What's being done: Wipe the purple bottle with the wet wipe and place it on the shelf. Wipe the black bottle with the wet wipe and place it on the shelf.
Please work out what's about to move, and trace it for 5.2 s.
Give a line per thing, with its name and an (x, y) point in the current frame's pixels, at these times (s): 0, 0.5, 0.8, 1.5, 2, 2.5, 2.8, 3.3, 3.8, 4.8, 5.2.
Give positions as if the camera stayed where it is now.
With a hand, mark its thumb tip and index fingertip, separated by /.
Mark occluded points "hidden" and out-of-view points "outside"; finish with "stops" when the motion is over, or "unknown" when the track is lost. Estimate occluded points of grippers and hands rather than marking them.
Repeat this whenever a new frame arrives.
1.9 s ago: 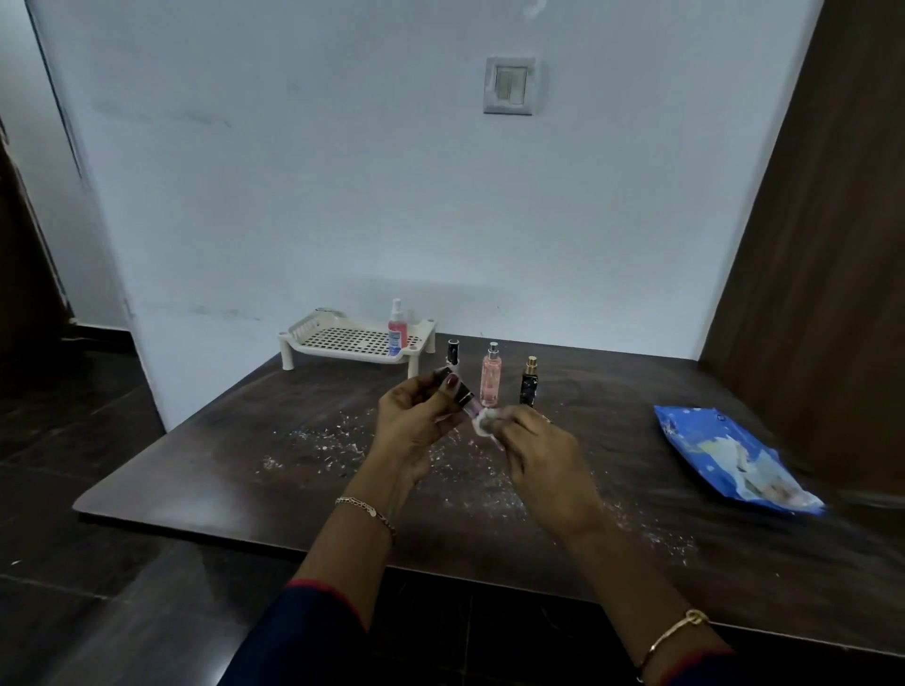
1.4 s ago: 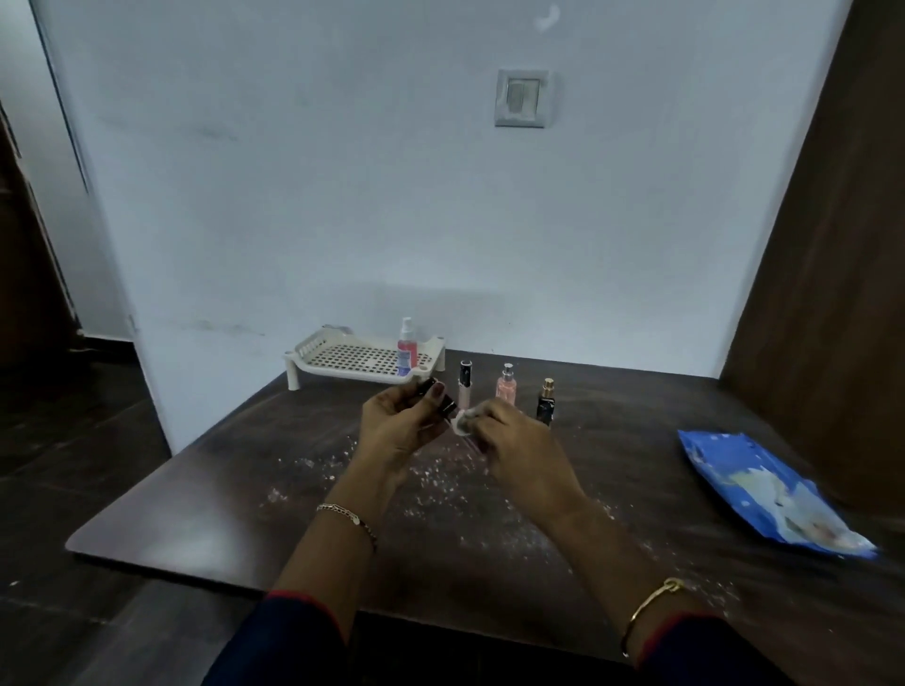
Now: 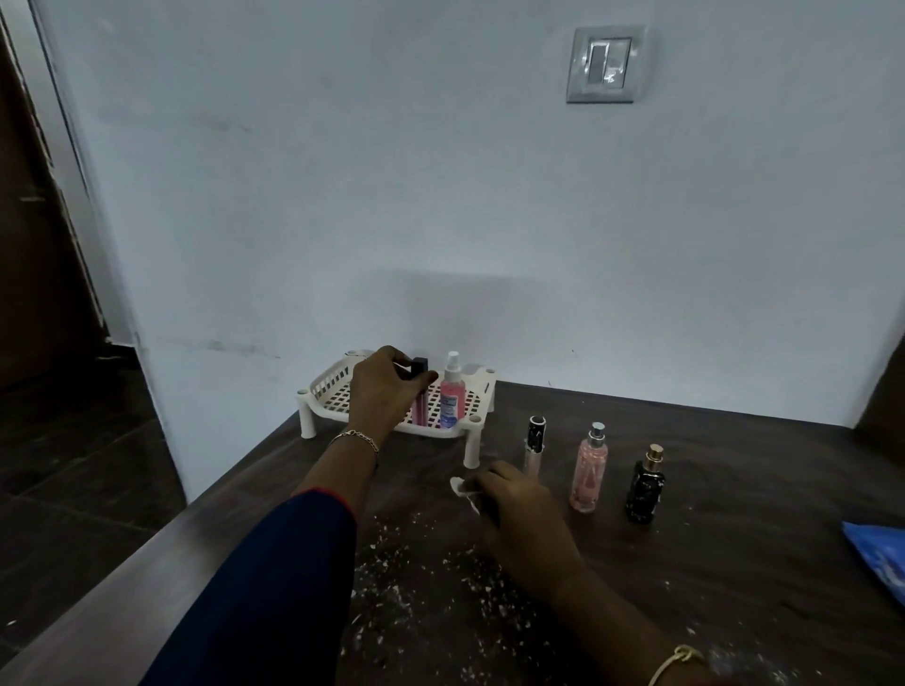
white wet wipe: (461, 488) (540, 502) (656, 541) (777, 556) (757, 614) (729, 627) (720, 679) (720, 634) (727, 620) (630, 676) (625, 653)
black bottle with gold top: (645, 488) (645, 488) (645, 488) (655, 508) (687, 624) (700, 632) (696, 629) (694, 627) (702, 633) (581, 677) (577, 677)
left hand: (436, 374)/(409, 364) (500, 367)/(465, 335) (653, 440)/(647, 418) (666, 467)/(669, 459) (704, 578)/(695, 552) (723, 586)/(703, 570) (724, 589)/(708, 571) (733, 593)/(708, 574) (736, 594)/(713, 580) (611, 607)/(581, 624) (622, 647)/(592, 589)
right hand: (470, 498)/(458, 483) (551, 506)/(538, 494) (659, 545)/(652, 540) (786, 574)/(784, 554) (783, 624)/(779, 632) (733, 641)/(761, 663) (731, 658)/outside (736, 636)/(749, 654) (746, 616)/(757, 632) (636, 675)/(656, 674) (634, 664)/(640, 641)

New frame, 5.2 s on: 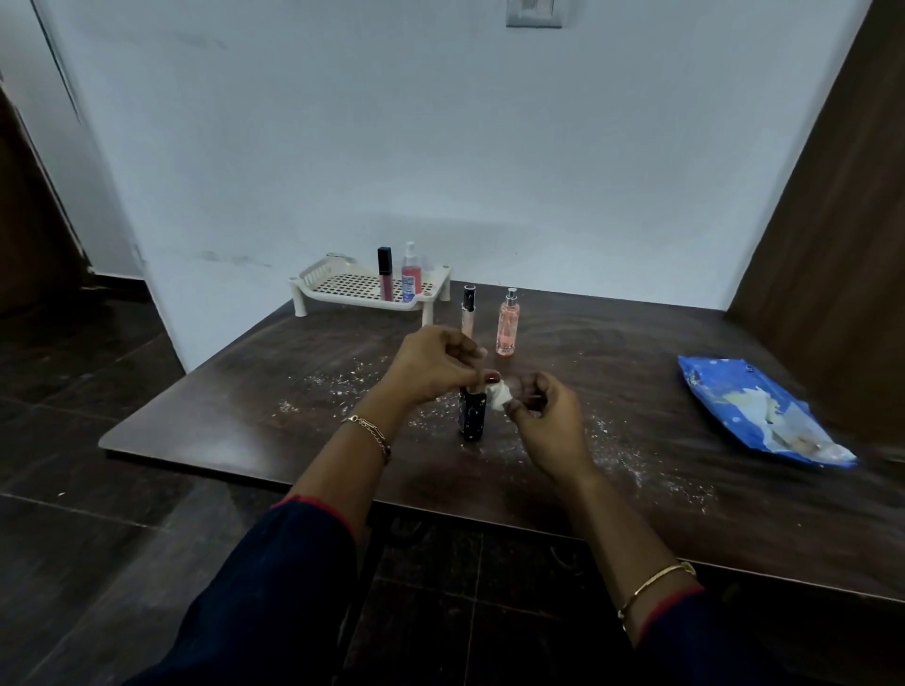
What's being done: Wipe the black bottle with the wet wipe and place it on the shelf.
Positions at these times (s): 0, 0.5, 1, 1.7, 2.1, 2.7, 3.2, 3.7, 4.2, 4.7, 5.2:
white wet wipe: (499, 395) (483, 397) (481, 426) (490, 408) (487, 411) (476, 427) (486, 421) (487, 405) (492, 396) (479, 436) (473, 430)
left hand: (491, 380)/(481, 360) (483, 385)/(480, 372) (482, 387)/(479, 373) (481, 386)/(477, 372) stops
right hand: (505, 401)/(507, 386) (479, 406)/(493, 397) (493, 428)/(494, 428) (488, 418)/(494, 412) (486, 418)/(496, 416) (482, 427)/(490, 427) (494, 422)/(501, 423) (493, 404)/(499, 409) (491, 401)/(492, 392) (490, 442)/(478, 439) (483, 433)/(475, 430)

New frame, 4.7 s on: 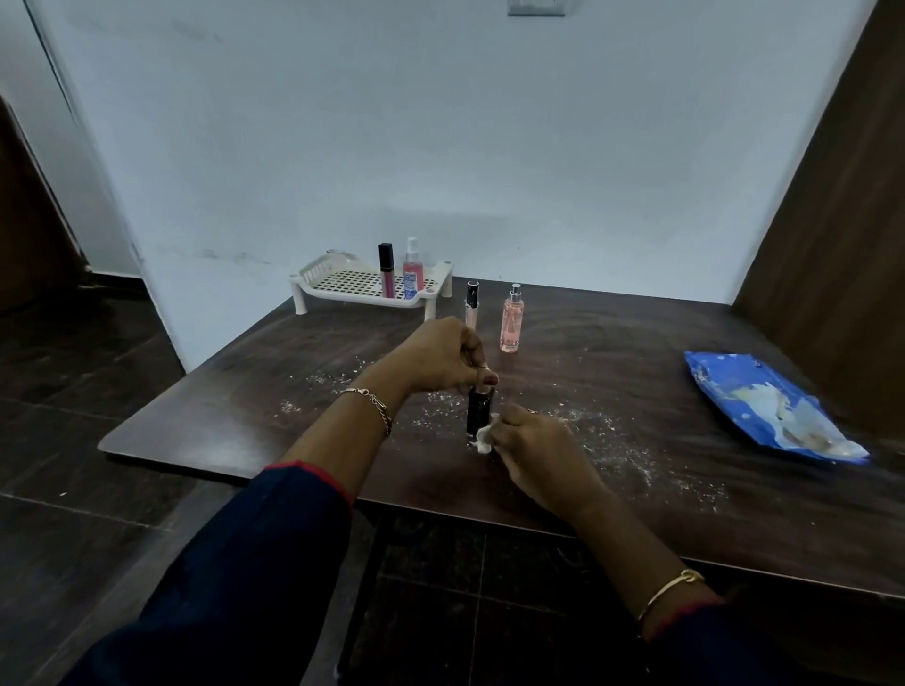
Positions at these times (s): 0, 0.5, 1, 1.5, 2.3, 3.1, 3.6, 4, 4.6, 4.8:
white wet wipe: (485, 436) (480, 429) (486, 398) (474, 420) (531, 407) (435, 427) (454, 432) (395, 440) (445, 420) (396, 431)
black bottle with gold top: (478, 409) (479, 408) (476, 412) (477, 406) (479, 411) (406, 437) (416, 435) (416, 436) (415, 438) (403, 444)
left hand: (492, 380)/(479, 372) (494, 379)/(478, 375) (493, 378)/(479, 375) (493, 380)/(478, 374) (495, 381)/(478, 377) (392, 441)/(379, 440) stops
right hand: (497, 442)/(484, 438) (490, 433)/(482, 430) (497, 410)/(490, 396) (498, 433)/(490, 424) (541, 404)/(538, 399) (441, 434)/(436, 433) (464, 430)/(465, 427) (409, 432)/(396, 437) (456, 415)/(446, 417) (412, 419)/(393, 416)

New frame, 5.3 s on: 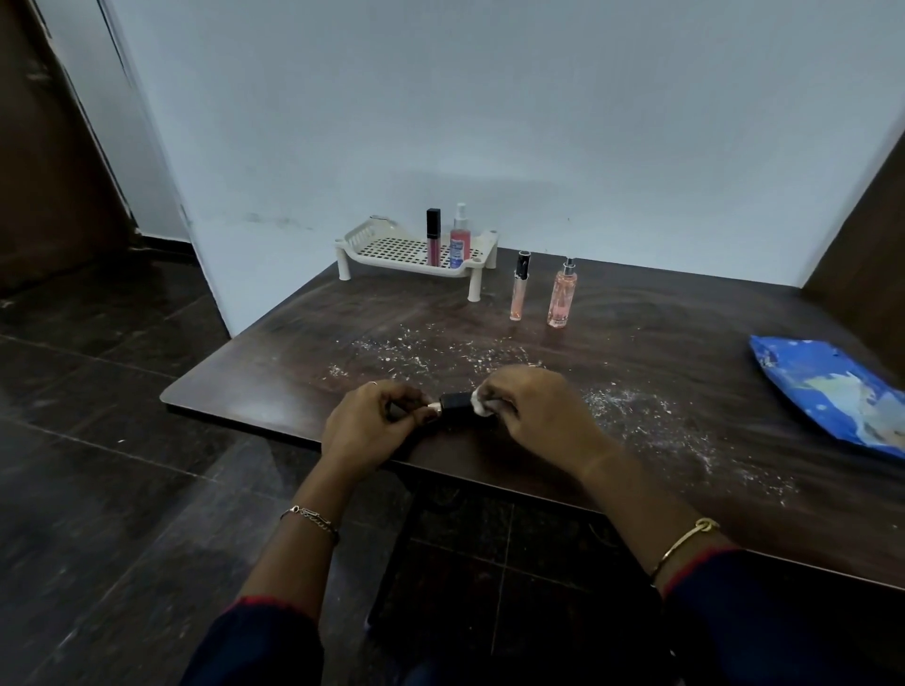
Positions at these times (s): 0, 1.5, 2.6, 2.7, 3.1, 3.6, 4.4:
white wet wipe: (482, 403) (470, 418) (484, 387) (471, 395) (475, 408) (452, 385) (443, 402)
left hand: (438, 412)/(429, 406) (425, 388)/(417, 406) (421, 414)/(426, 404) (421, 407)/(424, 404) (421, 408)/(419, 403) (423, 419)/(423, 402) (426, 417)/(422, 403)
right hand: (493, 403)/(488, 405) (474, 416)/(469, 412) (496, 391)/(490, 382) (488, 396)/(475, 393) (489, 413)/(485, 413) (463, 381)/(449, 378) (467, 401)/(444, 404)

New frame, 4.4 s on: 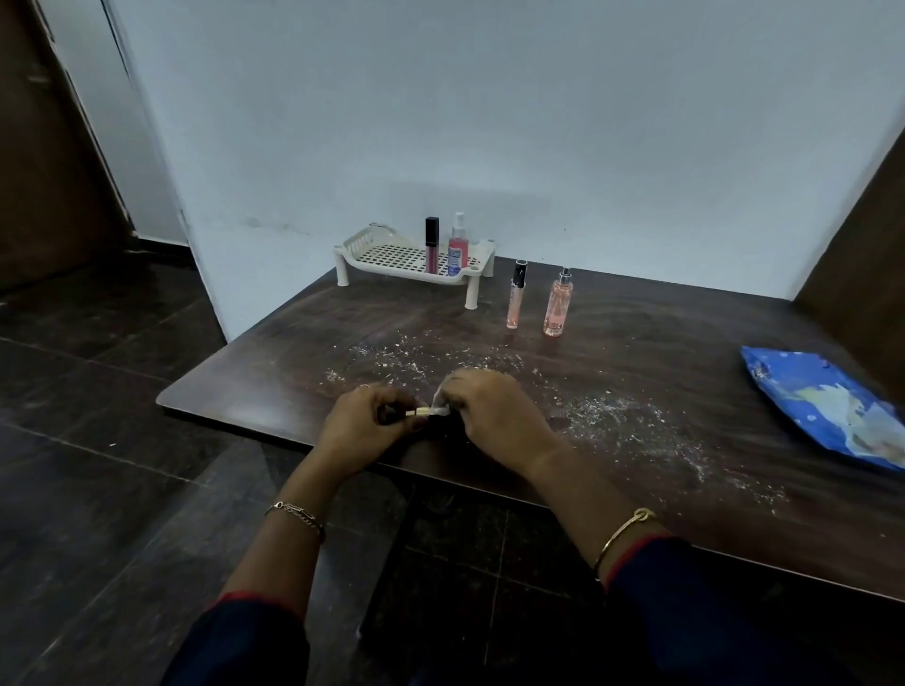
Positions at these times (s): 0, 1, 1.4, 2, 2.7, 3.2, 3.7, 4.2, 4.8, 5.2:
white wet wipe: (440, 407) (505, 407) (448, 407) (514, 394) (504, 406) (552, 375) (524, 378) (516, 380) (516, 403) (490, 328)
black bottle with gold top: (443, 421) (454, 415) (451, 421) (456, 412) (458, 409) (505, 396) (510, 399) (507, 399) (505, 395) (433, 291)
left hand: (422, 422)/(419, 408) (420, 414)/(417, 406) (421, 410)/(420, 414) (420, 411)/(419, 415) (422, 402)/(426, 404) (524, 355)/(504, 359) (533, 355)/(500, 353) (530, 357)/(498, 351) (524, 347)/(494, 353) (444, 247)/(422, 258)
right hand: (464, 407)/(441, 410) (517, 404)/(504, 401) (470, 398)/(445, 401) (530, 393)/(516, 390) (526, 402)/(507, 401) (563, 378)/(553, 366) (524, 383)/(526, 381) (523, 385)/(528, 386) (519, 400)/(527, 403) (492, 327)/(500, 323)

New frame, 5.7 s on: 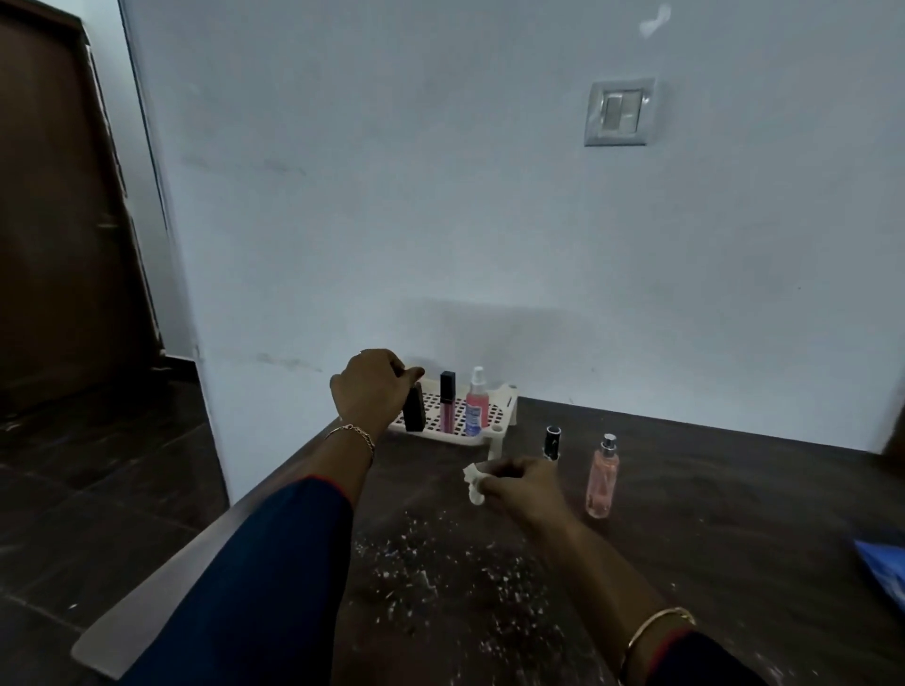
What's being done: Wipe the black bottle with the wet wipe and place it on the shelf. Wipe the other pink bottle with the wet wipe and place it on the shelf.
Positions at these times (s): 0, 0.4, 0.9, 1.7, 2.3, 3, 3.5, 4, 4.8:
white wet wipe: (475, 482) (477, 478) (477, 487) (646, 531) (693, 534) (678, 621) (641, 596) (621, 646) (617, 676)
pink bottle with silver top: (602, 478) (602, 478) (602, 478) (602, 478) (623, 495) (621, 637) (610, 632) stops
left hand: (419, 364)/(403, 373) (430, 371)/(417, 376) (434, 373)/(414, 363) (619, 433)/(618, 414) (649, 459)/(630, 439) (664, 590)/(638, 571) (622, 585)/(616, 571) (628, 583)/(611, 574) (635, 581)/(617, 586)
right hand: (475, 488)/(473, 476) (479, 477)/(479, 469) (478, 485)/(476, 478) (646, 528)/(646, 525) (690, 536)/(699, 528) (679, 623)/(680, 610) (648, 610)/(660, 604) (632, 658)/(638, 670) outside

